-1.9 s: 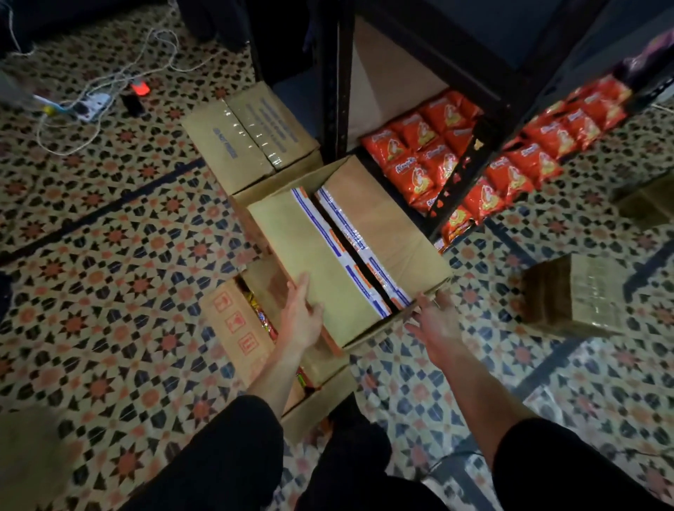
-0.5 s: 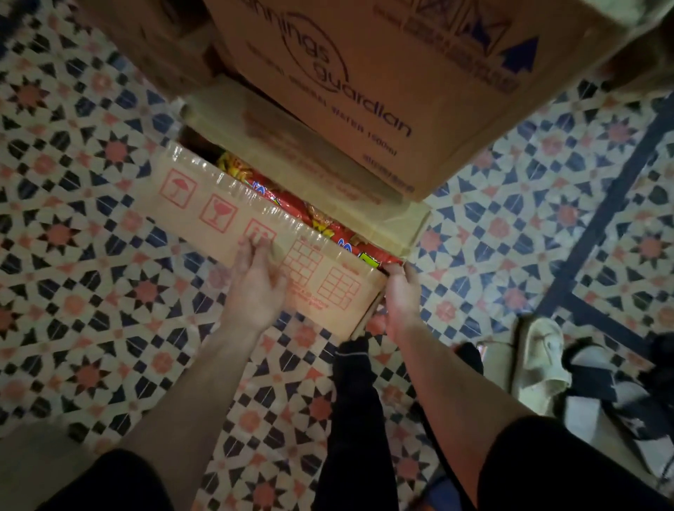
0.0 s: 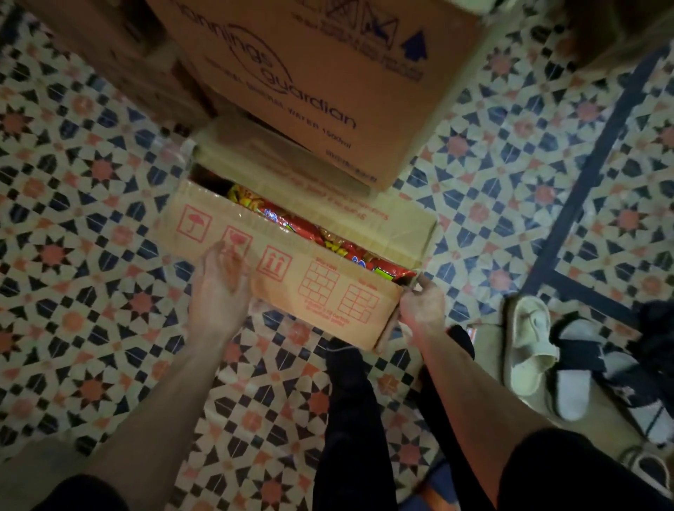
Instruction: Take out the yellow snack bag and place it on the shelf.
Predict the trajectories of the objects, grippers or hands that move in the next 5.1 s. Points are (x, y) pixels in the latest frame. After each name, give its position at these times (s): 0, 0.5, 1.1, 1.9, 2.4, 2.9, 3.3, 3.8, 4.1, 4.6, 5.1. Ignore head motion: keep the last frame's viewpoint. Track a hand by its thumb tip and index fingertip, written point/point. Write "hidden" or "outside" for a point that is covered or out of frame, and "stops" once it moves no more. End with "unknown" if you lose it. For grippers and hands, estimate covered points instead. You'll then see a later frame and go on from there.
cardboard snack box with red print: (300, 242) (429, 286) (490, 289) outside outside outside outside outside outside outside outside
left hand: (250, 264)/(224, 241) (309, 266)/(295, 262) (348, 282)/(346, 301) (636, 239)/(628, 274) outside outside outside outside outside outside outside
right hand: (401, 285)/(401, 269) (539, 305)/(537, 303) (616, 294)/(606, 293) outside outside outside outside outside outside outside outside

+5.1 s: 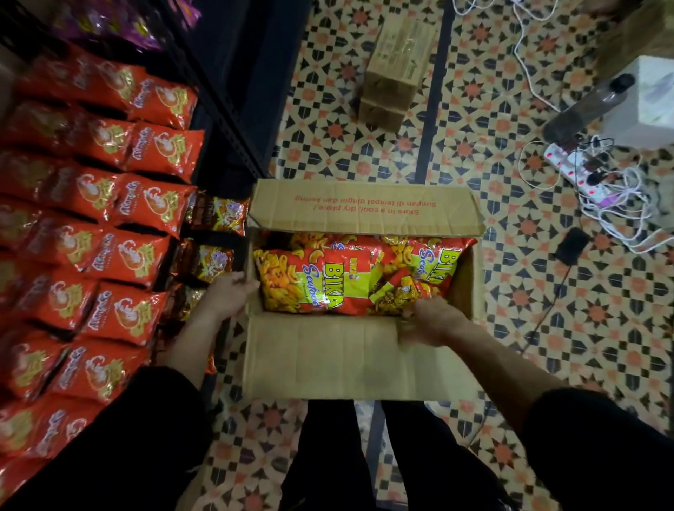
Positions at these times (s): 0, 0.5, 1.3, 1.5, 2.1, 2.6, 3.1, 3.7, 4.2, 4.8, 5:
cardboard snack box with red print: (363, 290) (362, 284) (361, 278) (361, 272) (359, 281) stops
yellow and red Bika snack bag: (316, 280) (316, 280) (316, 280) (316, 280) (327, 292) (276, 278) outside hidden hidden hidden hidden
yellow and red Bika snack bag: hidden hidden (359, 216) (359, 216) (383, 209) (370, 202) hidden hidden hidden hidden hidden
left hand: (257, 282)/(249, 278) (254, 277)/(243, 268) (250, 284)/(252, 276) (256, 275)/(243, 258) (286, 278)/(284, 262) (223, 332)/(206, 314) unknown
right hand: (399, 341)/(406, 325) (380, 278)/(384, 272) (377, 189)/(385, 184) (378, 191)/(383, 181) (409, 209)/(410, 191) (398, 190)/(403, 172) unknown

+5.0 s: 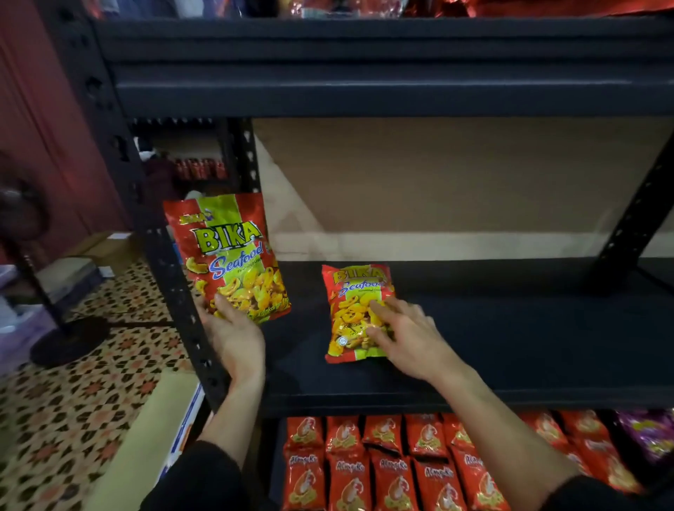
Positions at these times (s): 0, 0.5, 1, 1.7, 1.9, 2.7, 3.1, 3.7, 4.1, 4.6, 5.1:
yellow and red Bika snack bag: (229, 259) (225, 246) (255, 229) (309, 318) (304, 326) (302, 330) (300, 325) (306, 337) stops
yellow and red Bika snack bag: (359, 311) (302, 286) (301, 277) (308, 258) stops
left hand: (218, 298)/(204, 301) (210, 290)/(205, 289) (231, 270)/(224, 266) (264, 311)/(263, 315) (264, 315)/(257, 314) (336, 323)/(309, 288) (330, 325)/(304, 303) outside outside outside outside
right hand: (368, 325)/(370, 296) (306, 303)/(314, 270) (297, 298)/(306, 266) (334, 316)/(335, 309) (325, 325)/(326, 320) (368, 331)/(366, 322) (405, 353)/(404, 340) outside outside outside outside

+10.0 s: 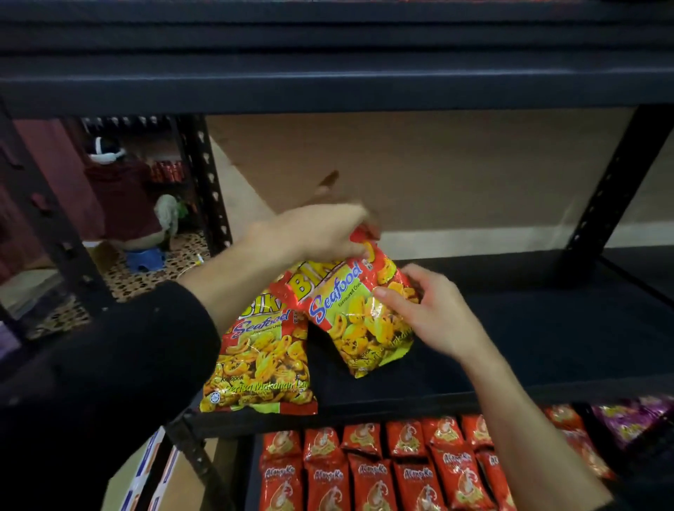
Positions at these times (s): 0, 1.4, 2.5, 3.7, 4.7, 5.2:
yellow and red Bika snack bag: (353, 306) (362, 325) (361, 317) stops
left hand: (367, 253)/(374, 239) (306, 346)/(280, 303) outside outside outside outside
right hand: (376, 290)/(385, 292) (341, 339)/(357, 303) outside outside outside outside

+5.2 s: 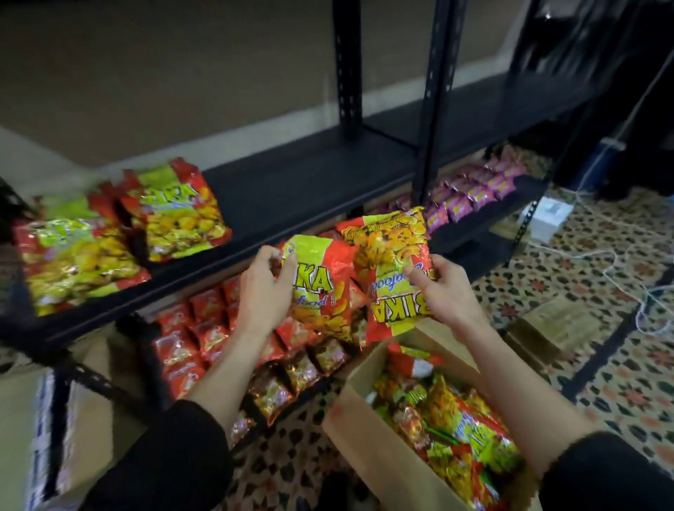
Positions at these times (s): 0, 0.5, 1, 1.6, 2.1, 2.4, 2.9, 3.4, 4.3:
yellow and red Bika snack bag: (316, 284) (222, 167) (235, 152) (243, 141) (235, 138) (221, 135) (211, 125) (172, 95) (172, 95)
yellow and red Bika snack bag: (392, 272) (331, 165) (317, 145) (311, 132) (310, 141) (302, 141) (302, 150) (286, 150) (227, 170)
left hand: (293, 254)/(286, 266) (187, 137)/(187, 157) (210, 129)/(205, 143) (264, 142)/(252, 129) (264, 160)/(241, 146) (262, 160)/(231, 146) (259, 156)/(227, 141) (200, 111)/(182, 105) (179, 175)/(164, 166)
right hand: (404, 265)/(405, 268) (359, 170)/(355, 180) (331, 163)/(331, 171) (314, 149)/(310, 178) (329, 152)/(334, 144) (311, 159)/(326, 146) (307, 148)/(323, 146) (291, 156)/(312, 154) (233, 171)/(254, 168)

